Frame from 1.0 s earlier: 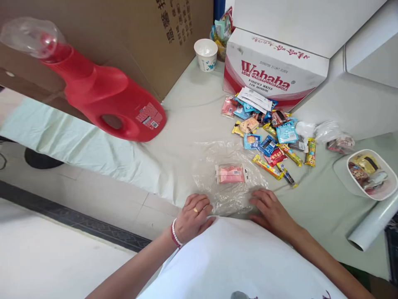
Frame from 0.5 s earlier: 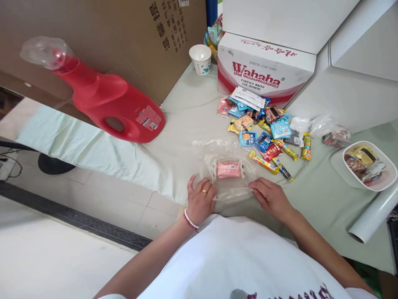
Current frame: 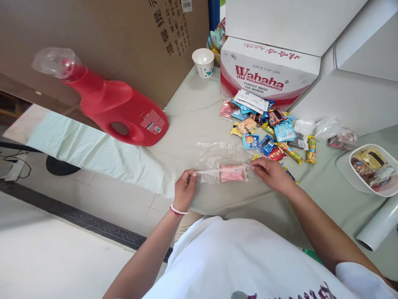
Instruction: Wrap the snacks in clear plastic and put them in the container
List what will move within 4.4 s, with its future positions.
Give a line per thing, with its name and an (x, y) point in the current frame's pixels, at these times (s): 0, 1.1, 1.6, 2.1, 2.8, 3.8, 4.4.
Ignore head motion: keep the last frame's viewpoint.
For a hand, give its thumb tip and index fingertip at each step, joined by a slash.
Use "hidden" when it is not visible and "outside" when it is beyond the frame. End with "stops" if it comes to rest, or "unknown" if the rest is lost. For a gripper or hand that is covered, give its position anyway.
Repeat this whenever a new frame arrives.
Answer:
clear plastic sheet: (225, 164) (221, 163) (230, 164) (230, 166) (226, 170) (237, 168) (235, 170)
left hand: (195, 173)/(197, 177) (188, 181)/(189, 178) (225, 174)/(231, 165) (225, 172)/(229, 166) (210, 164)/(205, 153) (229, 168)/(234, 170) (231, 171)/(222, 161)
right hand: (253, 167)/(250, 168) (250, 164)/(250, 167) (235, 146)/(234, 143) (228, 149)/(227, 149) (234, 181)/(221, 177) (234, 191)/(225, 181) (250, 171)/(248, 170)

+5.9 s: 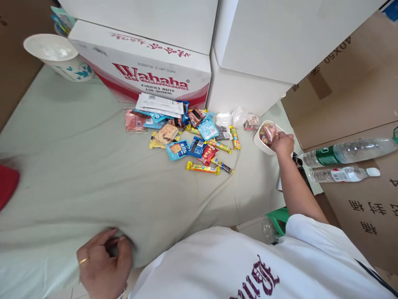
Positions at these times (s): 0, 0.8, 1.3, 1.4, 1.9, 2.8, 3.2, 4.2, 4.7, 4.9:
clear plastic sheet: (269, 134) (276, 138) stops
clear plastic sheet: hidden (239, 116) (237, 117) (237, 117) (217, 167) (190, 188) (184, 190) (179, 184) (174, 191) (173, 191)
left hand: (128, 237)/(124, 232) (128, 236)/(125, 231) (130, 234)/(128, 231) (127, 236)/(126, 232) (188, 208)/(185, 199) (191, 201)/(188, 200) (188, 197)/(187, 201) (175, 200)/(165, 199) (154, 197)/(148, 200) (153, 195)/(150, 195)
right hand: (277, 132)/(277, 134) (240, 121)/(240, 122) (243, 120)/(242, 118) (243, 118)/(242, 117) (214, 178)/(217, 177) (189, 195)/(196, 192) (190, 197)/(190, 188) (191, 185)/(195, 182) (193, 189)/(199, 187) (196, 189)/(199, 188)

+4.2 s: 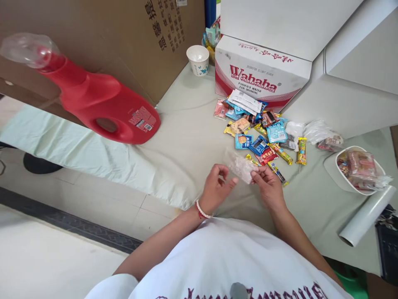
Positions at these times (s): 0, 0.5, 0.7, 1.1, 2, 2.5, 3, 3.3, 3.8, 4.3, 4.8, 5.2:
clear plastic sheet: (241, 167) (235, 170) (234, 171) (236, 174) (224, 169) (224, 165) (212, 175) (210, 175) (221, 173) (215, 170) (224, 168) (229, 174)
left hand: (236, 177)/(227, 173) (221, 167)/(215, 168) (221, 165)/(216, 165) (224, 169)/(224, 171) (203, 182)/(204, 176) (219, 183)/(221, 182) (187, 174)/(189, 177) (192, 181)/(187, 164) (216, 167)/(216, 168) unknown
right hand: (251, 172)/(253, 172) (251, 176)/(254, 178) (252, 178)/(253, 179) (256, 177)/(255, 175) (233, 173)/(236, 169) (235, 174)/(235, 167) (235, 185)/(237, 171) (233, 186)/(234, 181) (225, 172)/(227, 163) (242, 164)/(243, 169) (244, 166)/(243, 169) (255, 172)/(253, 176)

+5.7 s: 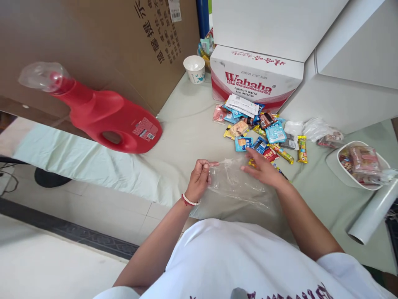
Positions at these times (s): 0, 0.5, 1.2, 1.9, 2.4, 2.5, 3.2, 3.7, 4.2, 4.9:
clear plastic sheet: (236, 183) (230, 173) (223, 168) (227, 176) (235, 175) (230, 178) (228, 188) stops
bunch of yellow snack sticks: (278, 164) (278, 164) (278, 164) (278, 164) (278, 164) (278, 164) (273, 172) (289, 160) (287, 168) (248, 172)
left hand: (208, 163)/(208, 167) (206, 165)/(202, 159) (206, 177)/(208, 169) (198, 176)/(207, 173) (208, 174)/(213, 165) (213, 176)/(215, 164) (212, 181)/(212, 166) (213, 180)/(212, 166) (214, 178)/(213, 165) (210, 179)/(207, 163)
right hand: (245, 167)/(246, 152) (251, 149)/(251, 150) (228, 169)/(229, 164) (206, 208)/(204, 206) (202, 210)/(200, 204) (216, 201)/(214, 199) (273, 179)/(272, 173) (290, 172)/(293, 172) (297, 175)/(296, 171) (248, 177)/(247, 169)

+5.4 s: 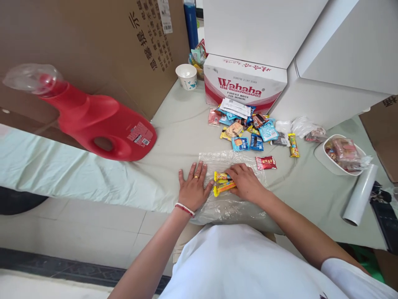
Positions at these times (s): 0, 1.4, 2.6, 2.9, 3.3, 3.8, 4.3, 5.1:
clear plastic sheet: (229, 188) (229, 188) (224, 177) (225, 177) (220, 180) (221, 174) (218, 174) (225, 178)
bunch of yellow snack sticks: (225, 184) (229, 186) (230, 183) (227, 184) (225, 184) (229, 183) (232, 183) (232, 188)
left hand: (211, 182)/(206, 165) (197, 192)/(212, 185) (202, 174)/(205, 163) (211, 178)/(209, 168) (185, 178)/(192, 169) (195, 187)/(194, 192) (223, 195)/(233, 189) (223, 183)/(226, 177)
right hand: (230, 188)/(226, 174) (237, 198)/(232, 182) (249, 181)/(240, 181) (242, 184)/(239, 189) (240, 181)/(235, 185) (236, 171)/(235, 175) (238, 174)/(236, 177) (228, 161)/(228, 160)

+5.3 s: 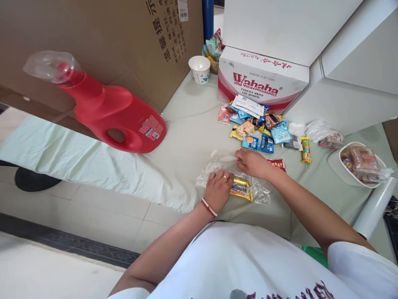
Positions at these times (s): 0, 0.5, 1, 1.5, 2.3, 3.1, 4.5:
clear plastic sheet: (233, 179) (237, 184) (237, 185) (242, 187) (228, 181) (285, 180) (356, 146)
bunch of yellow snack sticks: (239, 189) (232, 184) (230, 184) (238, 187) (227, 181) (285, 180) (356, 146)
left hand: (230, 181)/(233, 176) (218, 178)/(212, 176) (216, 182)/(216, 184) (238, 199)/(241, 186) (222, 181)/(220, 171) (235, 204)/(240, 193) (194, 168)/(196, 167)
right hand: (238, 162)/(238, 163) (235, 195)/(225, 191) (234, 198)/(221, 193) (257, 192)/(257, 182) (235, 181)/(232, 183) (298, 184)/(296, 180) unknown

